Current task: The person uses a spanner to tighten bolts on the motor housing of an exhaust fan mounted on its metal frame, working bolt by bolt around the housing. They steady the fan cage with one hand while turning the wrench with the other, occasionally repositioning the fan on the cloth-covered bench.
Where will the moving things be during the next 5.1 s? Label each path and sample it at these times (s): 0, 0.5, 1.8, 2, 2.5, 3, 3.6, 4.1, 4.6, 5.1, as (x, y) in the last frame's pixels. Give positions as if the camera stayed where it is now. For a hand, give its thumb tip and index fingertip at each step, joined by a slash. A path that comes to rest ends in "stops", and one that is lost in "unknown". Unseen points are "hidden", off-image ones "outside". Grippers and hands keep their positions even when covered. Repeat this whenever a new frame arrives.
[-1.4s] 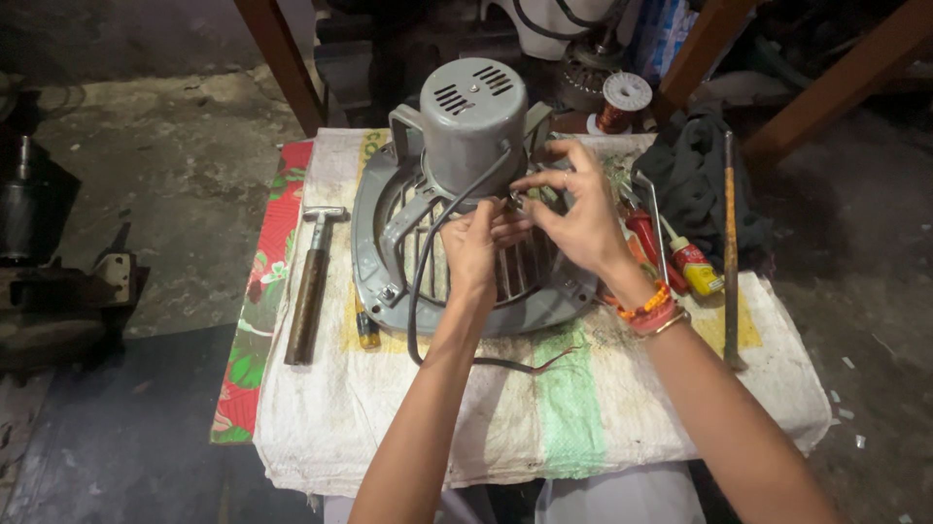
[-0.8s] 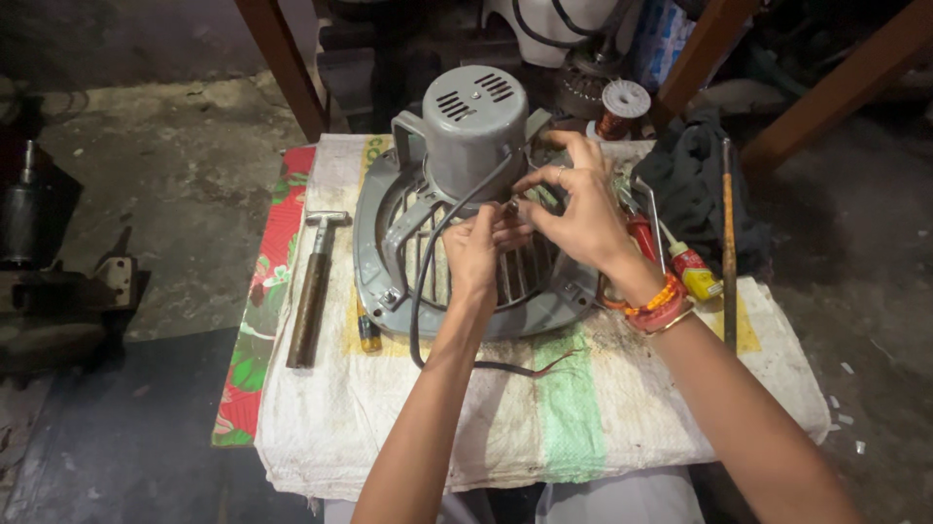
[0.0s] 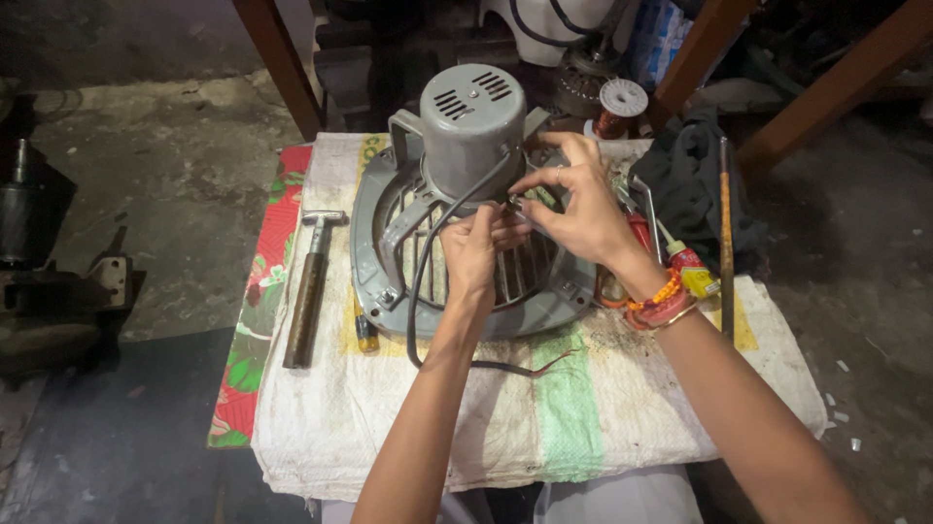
silver ring spanner: (656, 246) (656, 246) (658, 243) (658, 243) (665, 232) (640, 174) (626, 149) (618, 145) (626, 249) (634, 150)
right hand: (522, 208)/(517, 194) (521, 210)/(524, 193) (608, 204)/(614, 190) (640, 233)/(652, 231) (653, 213)/(649, 188) (620, 188)/(581, 177) (612, 167)/(567, 162) (596, 173)/(560, 161) (595, 242)/(564, 203) (600, 182)/(567, 165)

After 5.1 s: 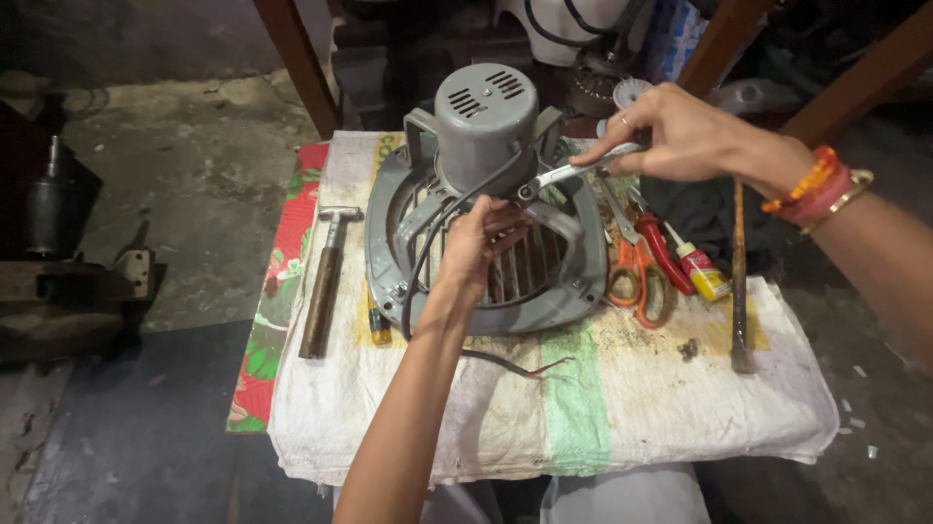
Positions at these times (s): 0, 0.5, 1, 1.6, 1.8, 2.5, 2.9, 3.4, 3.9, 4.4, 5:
silver ring spanner: (639, 146) (621, 129) (640, 232) (663, 130) (630, 131) (667, 121) (644, 187) (637, 144) (610, 121) (632, 227) (630, 119)
right hand: (608, 179)/(575, 162) (601, 162)/(566, 150) (601, 227)/(577, 198) (674, 121)/(671, 114) (637, 117)/(626, 113) (681, 112)/(674, 103) (616, 200)/(588, 177) (595, 174)/(551, 162) (578, 160)/(566, 156) (570, 205)/(566, 195) (581, 166)/(567, 153)

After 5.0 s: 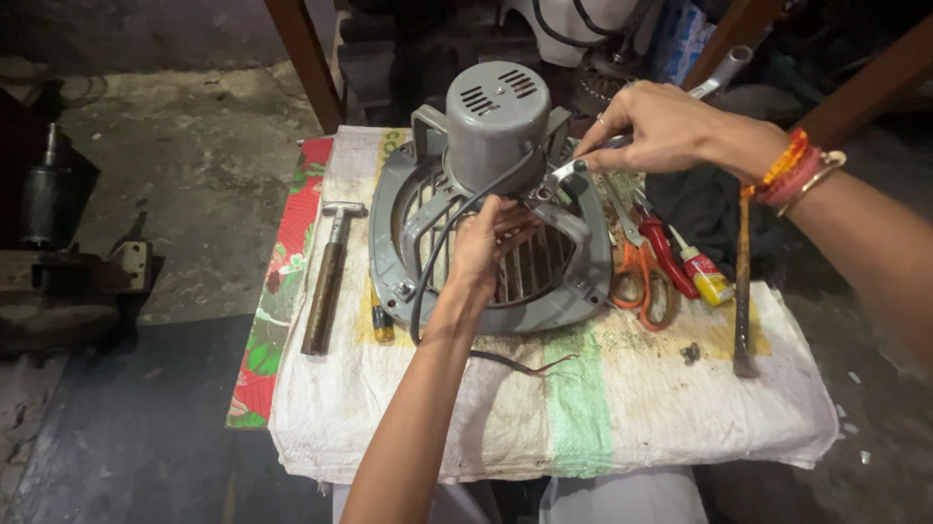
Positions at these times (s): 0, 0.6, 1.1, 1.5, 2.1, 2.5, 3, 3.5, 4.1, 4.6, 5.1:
silver ring spanner: (641, 124) (612, 124) (650, 195) (682, 177) (618, 125) (642, 153) (656, 205) (641, 130) (614, 112) (595, 113) (629, 140)
right hand: (590, 169)/(577, 155) (577, 161)/(575, 166) (583, 196)/(580, 196) (601, 178)/(603, 184) (581, 166)/(590, 174) (582, 172)/(586, 183) (584, 198)/(582, 194) (588, 169)/(582, 166) (572, 160)/(581, 167) (569, 151)/(574, 153) (580, 172)/(576, 173)

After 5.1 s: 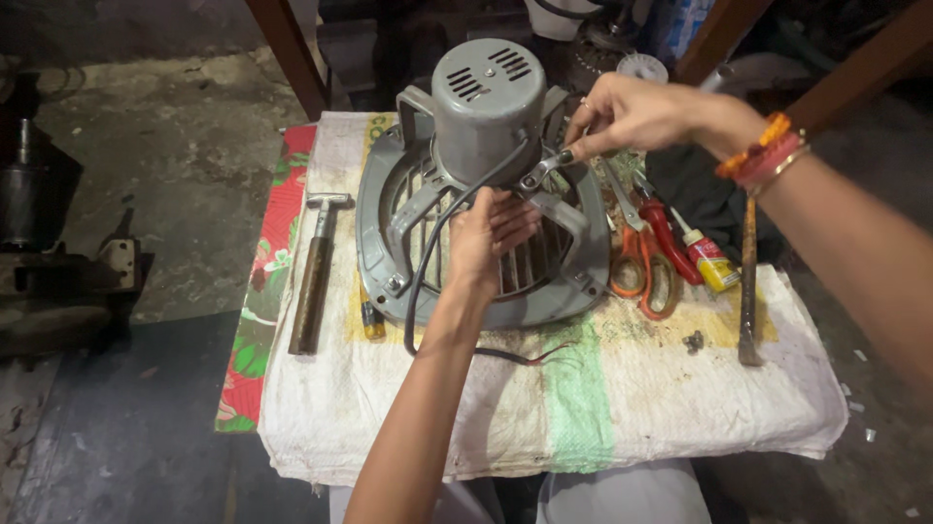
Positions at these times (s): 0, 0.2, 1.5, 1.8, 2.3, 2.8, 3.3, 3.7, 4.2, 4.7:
silver ring spanner: (627, 124) (643, 147) (614, 94) (610, 92) (622, 105) (632, 120) (656, 158) (646, 129) (666, 111) (632, 117)
right hand: (575, 159)/(571, 160) (574, 169)/(570, 166) (570, 153)/(566, 151) (567, 146)/(585, 147) (578, 149)/(587, 159) (578, 151)/(572, 143) (590, 169)/(589, 153) (580, 161)/(578, 142) (590, 149)/(588, 137) (579, 150)/(599, 153)

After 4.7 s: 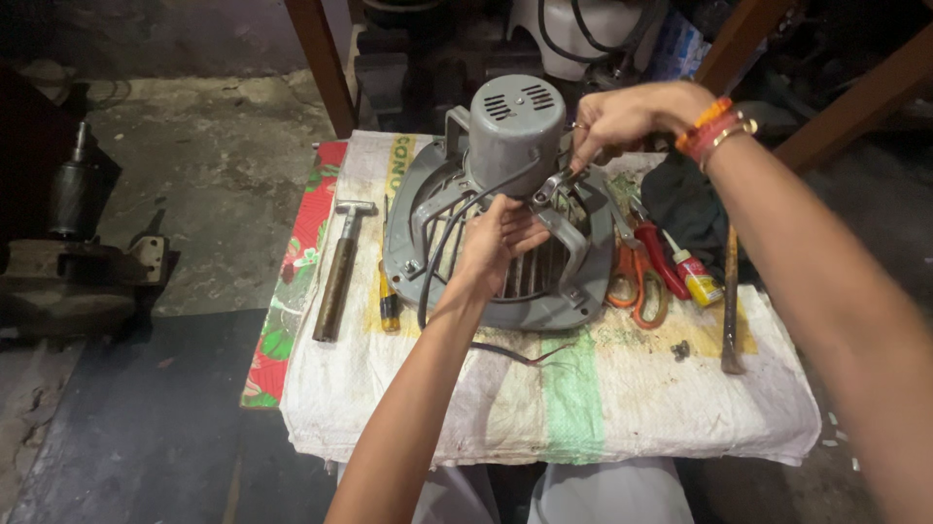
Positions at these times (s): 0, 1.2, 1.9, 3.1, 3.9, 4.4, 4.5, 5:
silver ring spanner: (620, 141) (604, 137) (612, 147) (664, 254) (654, 273) (654, 273) hidden hidden
left hand: (513, 200)/(531, 211) (549, 98)/(507, 10) (554, 145)/(527, 73) (486, 121)/(471, 71) (473, 121)/(481, 111) (441, 134)/(430, 152) (429, 138)/(420, 158) (439, 197)/(431, 214)
right hand: (576, 168)/(593, 173) (570, 168)/(579, 169) (574, 181)/(572, 171) (659, 235)/(654, 213) (588, 218)/(565, 249) (639, 155)/(622, 172) (634, 112)/(625, 134) (553, 83)/(539, 107)

